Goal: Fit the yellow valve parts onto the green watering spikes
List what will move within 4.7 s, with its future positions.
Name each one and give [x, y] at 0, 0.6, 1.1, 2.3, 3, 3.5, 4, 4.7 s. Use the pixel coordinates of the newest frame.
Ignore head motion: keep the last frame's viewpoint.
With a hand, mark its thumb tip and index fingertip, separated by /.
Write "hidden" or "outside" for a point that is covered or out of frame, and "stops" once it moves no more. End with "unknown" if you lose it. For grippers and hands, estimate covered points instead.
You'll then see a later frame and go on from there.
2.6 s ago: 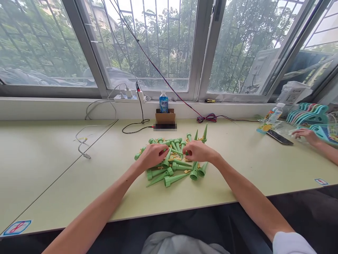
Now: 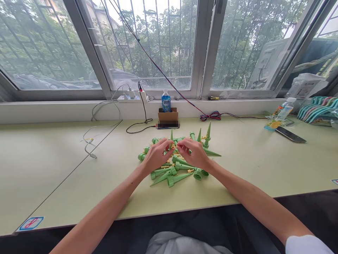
green watering spike: [172, 140] [170, 140] [169, 141] [172, 138] [170, 147] [170, 150] stops
left hand: [173, 148]/[174, 145] [172, 149]/[173, 145] [173, 149]/[174, 148] [173, 145]/[174, 139] [176, 148]/[177, 147] [175, 149]/[177, 150] stops

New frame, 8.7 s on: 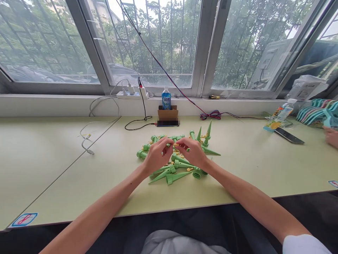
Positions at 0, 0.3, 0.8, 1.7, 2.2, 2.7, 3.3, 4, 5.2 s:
right hand: [175, 146]/[176, 147] [175, 146]/[176, 147] [175, 146]/[176, 148] [176, 146]/[175, 146] [174, 147]/[176, 149] [174, 150]/[180, 154] [175, 151]/[176, 151] [174, 149]/[181, 158] [175, 149]/[175, 153]

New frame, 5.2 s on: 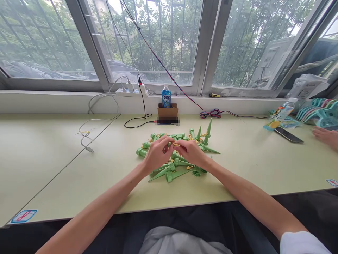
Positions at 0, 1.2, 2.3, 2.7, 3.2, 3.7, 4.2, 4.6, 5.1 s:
right hand: [174, 147]/[175, 151] [175, 148]/[179, 155] stops

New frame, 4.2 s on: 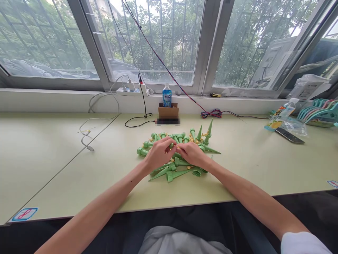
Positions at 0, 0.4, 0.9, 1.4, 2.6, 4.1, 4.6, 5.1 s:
green watering spike: [172, 145] [172, 146] [172, 146] [172, 145] [174, 148] [175, 139] [180, 135] [202, 123]
yellow valve part: [178, 147] [178, 147] [178, 147] [177, 147] [179, 149] [179, 142] [185, 134] [206, 121]
left hand: [176, 146]/[176, 148] [176, 146]/[177, 149] [176, 146]/[177, 149] [176, 146]/[177, 149] [177, 147]/[178, 151] [178, 146]/[177, 137] [178, 145]/[177, 137] [180, 148]/[179, 144]
right hand: [175, 148]/[180, 155] [175, 148]/[179, 155] [175, 149]/[179, 155] [175, 148]/[179, 154] [176, 151]/[181, 153] [178, 145]/[176, 143] [186, 136]/[184, 135] [205, 121]/[203, 120]

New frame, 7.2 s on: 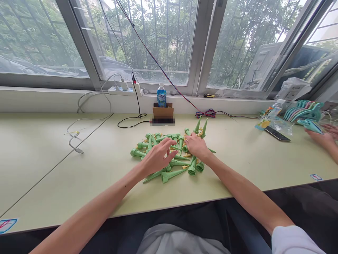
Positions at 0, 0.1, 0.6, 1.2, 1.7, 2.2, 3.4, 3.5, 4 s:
green watering spike: [188, 133] [188, 133] [185, 134] [184, 134] [184, 136] [184, 136] [177, 141] [175, 143] [173, 141]
left hand: [177, 151]/[176, 148] [177, 151]/[176, 148] [176, 152]/[177, 149] [177, 152]/[177, 149] [176, 153]/[177, 150] [176, 152]/[176, 151] [172, 149]/[173, 142] [173, 150]/[173, 144] [170, 146]/[171, 144]
right hand: [186, 140]/[187, 142] [186, 140]/[187, 143] [187, 141]/[189, 143] [185, 141]/[187, 142] [186, 141]/[185, 142] [185, 141]/[184, 141] [182, 136]/[180, 132] [181, 136]/[179, 132] [180, 135]/[178, 137]

